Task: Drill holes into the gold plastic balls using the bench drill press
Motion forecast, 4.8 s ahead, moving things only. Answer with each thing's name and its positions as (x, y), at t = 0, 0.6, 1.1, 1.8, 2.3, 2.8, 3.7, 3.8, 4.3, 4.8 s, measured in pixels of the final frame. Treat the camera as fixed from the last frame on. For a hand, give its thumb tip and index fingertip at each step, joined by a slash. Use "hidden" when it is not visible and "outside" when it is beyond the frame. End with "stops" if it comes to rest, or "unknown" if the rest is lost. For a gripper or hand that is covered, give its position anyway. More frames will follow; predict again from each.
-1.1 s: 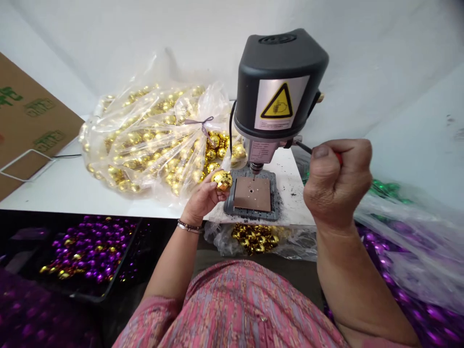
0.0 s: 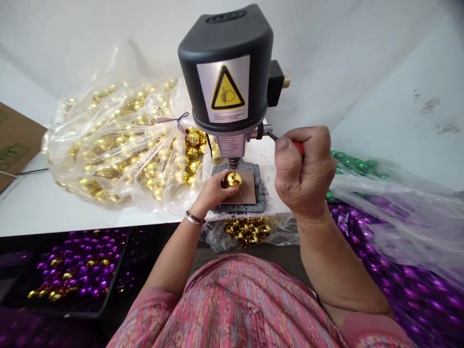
gold plastic ball: (233, 181) (237, 182) (236, 182) (244, 218) hidden hidden hidden hidden hidden hidden
gold plastic ball: hidden hidden hidden hidden (196, 180) (200, 184) (228, 180) (230, 179) (237, 181) (237, 181)
drill press lever with red handle: (277, 138) (273, 151) (269, 156) (274, 142) (273, 143) (274, 145) (275, 142) (276, 141) (275, 134) (272, 149)
left hand: (236, 189)/(234, 173) (239, 190)/(239, 176) (240, 190)/(239, 178) (231, 212)/(230, 193) (200, 186)/(200, 177) (194, 184)/(204, 177) (236, 182)/(229, 173) (236, 182)/(230, 173) (240, 190)/(235, 171) (241, 190)/(238, 173)
right hand: (283, 141)/(279, 147) (273, 169)/(270, 167) (268, 176)/(266, 171) (290, 136)/(284, 146) (285, 145)/(283, 149) (285, 150)/(280, 152) (284, 149)/(277, 153) (285, 148)/(277, 152) (285, 130)/(278, 140) (274, 167)/(271, 167)

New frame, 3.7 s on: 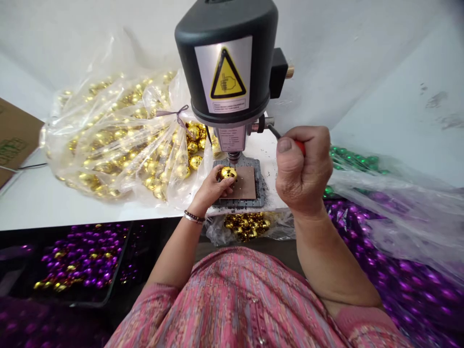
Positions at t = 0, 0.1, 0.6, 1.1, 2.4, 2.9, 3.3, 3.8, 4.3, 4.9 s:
gold plastic ball: (228, 175) (230, 174) (237, 176) (237, 176) (248, 229) hidden hidden hidden hidden hidden
gold plastic ball: hidden hidden hidden hidden hidden (197, 161) (188, 166) (202, 183) (218, 182) (227, 178)
drill press lever with red handle: (277, 134) (278, 134) (277, 125) (274, 143) (277, 126) (276, 128) (276, 130) (276, 132) (282, 104) (278, 99)
left hand: (236, 177)/(229, 168) (236, 177)/(230, 168) (240, 185)/(235, 166) (241, 185)/(239, 168) (231, 202)/(232, 183) (196, 166)/(200, 155) (195, 166)/(185, 159) (201, 179)/(198, 171) (223, 186)/(216, 172) (232, 181)/(228, 171)
right hand: (286, 141)/(278, 146) (287, 141)/(278, 145) (287, 121)/(279, 132) (275, 161)/(271, 161) (297, 105)/(291, 123) (294, 119)/(285, 128) (293, 125)/(285, 130) (294, 130)/(283, 134) (303, 37)/(294, 76) (295, 0)/(291, 47)

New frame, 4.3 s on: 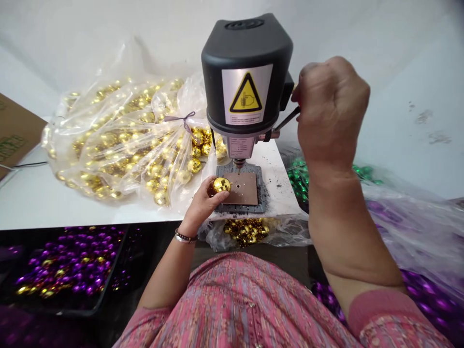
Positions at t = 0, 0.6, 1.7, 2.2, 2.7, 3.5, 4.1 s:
gold plastic ball: (221, 187) (230, 184) (240, 182) (240, 182) (240, 199) hidden hidden
gold plastic ball: hidden hidden hidden hidden hidden (197, 166) (218, 185)
drill press lever with red handle: (289, 118) (285, 112) (279, 153) (276, 156) (285, 137) (284, 139) (286, 133)
left hand: (227, 191)/(220, 177) (235, 186)/(231, 176) (242, 190)/(243, 177) (242, 190)/(242, 180) (244, 211)/(243, 191) (198, 171)/(199, 160) (220, 192)/(220, 178)
right hand: (311, 63)/(302, 94) (303, 31)/(299, 69) (284, 172)/(274, 171) (274, 180)/(268, 173) (312, 115)/(294, 131) (307, 131)/(290, 140) (308, 102)/(299, 132)

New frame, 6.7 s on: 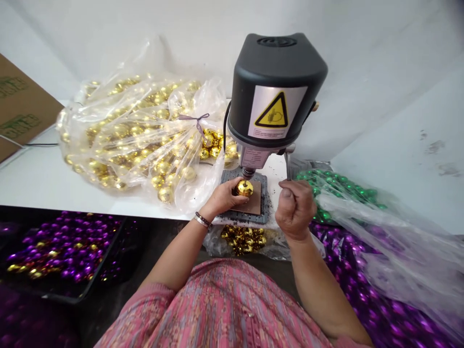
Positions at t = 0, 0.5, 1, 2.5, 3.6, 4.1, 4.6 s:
gold plastic ball: (245, 189) (243, 215) hidden hidden hidden hidden hidden
gold plastic ball: hidden hidden hidden hidden (199, 191) (234, 188) (243, 189)
drill press lever with red handle: (289, 172) (300, 151) (299, 153) (297, 159) (298, 158) (302, 157) (303, 156)
left hand: (247, 198)/(248, 183) (244, 229)/(247, 205) (199, 178)/(205, 170) (167, 191)/(146, 179) (199, 193)/(198, 186) (239, 194)/(232, 178) (241, 198)/(245, 179)
right hand: (283, 192)/(277, 187) (325, 138)/(310, 153) (322, 146)/(306, 156) (312, 166)/(299, 168) (313, 165)/(298, 167) stops

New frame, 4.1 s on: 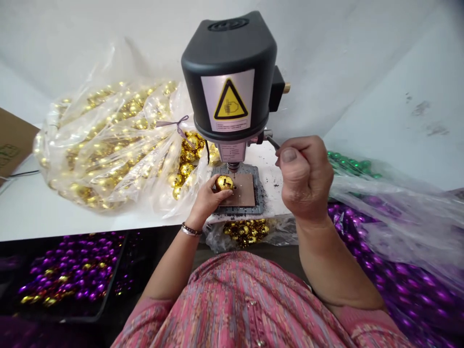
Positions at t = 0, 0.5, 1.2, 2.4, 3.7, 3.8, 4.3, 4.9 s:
gold plastic ball: (225, 185) (234, 184) (236, 184) (237, 184) hidden hidden hidden hidden
gold plastic ball: hidden hidden hidden hidden (187, 191) (185, 191) (215, 185) (231, 183)
drill press lever with red handle: (276, 145) (277, 144) (274, 146) (269, 160) (271, 142) (271, 144) (274, 141) (275, 141)
left hand: (231, 190)/(222, 175) (234, 193)/(235, 174) (239, 189)/(237, 173) (240, 191)/(236, 175) (191, 197)/(188, 185) (190, 193)/(184, 181) (213, 185)/(213, 173) (236, 188)/(232, 178)
right hand: (288, 149)/(274, 156) (288, 150)/(274, 154) (284, 153)/(275, 160) (270, 179)/(268, 179) (295, 124)/(287, 147) (293, 126)/(286, 148) (293, 129)/(282, 150) (293, 131)/(281, 150)

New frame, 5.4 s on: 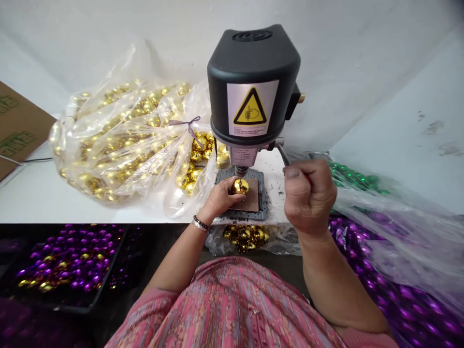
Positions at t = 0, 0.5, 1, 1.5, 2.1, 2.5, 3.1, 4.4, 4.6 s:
gold plastic ball: (241, 188) (242, 188) (241, 188) (242, 211) hidden hidden hidden hidden hidden
gold plastic ball: hidden hidden hidden hidden (192, 187) (205, 189) (231, 186) (242, 188) (241, 189)
drill press lever with red handle: (285, 159) (282, 161) (280, 164) (285, 151) (284, 154) (285, 152) (287, 152) (282, 162) (279, 166)
left hand: (243, 196)/(243, 182) (243, 196)/(242, 181) (244, 196)/(244, 183) (224, 196)/(223, 182) (197, 193)/(193, 179) (198, 187)/(209, 179) (238, 187)/(235, 183) (245, 196)/(243, 182) (245, 196)/(243, 182)
right hand: (290, 169)/(285, 176) (281, 183)/(277, 181) (285, 180)/(280, 180) (310, 137)/(297, 155) (307, 144)/(293, 158) (305, 149)/(293, 162) (307, 152)/(290, 163) (280, 185)/(276, 181) (278, 187)/(274, 185)

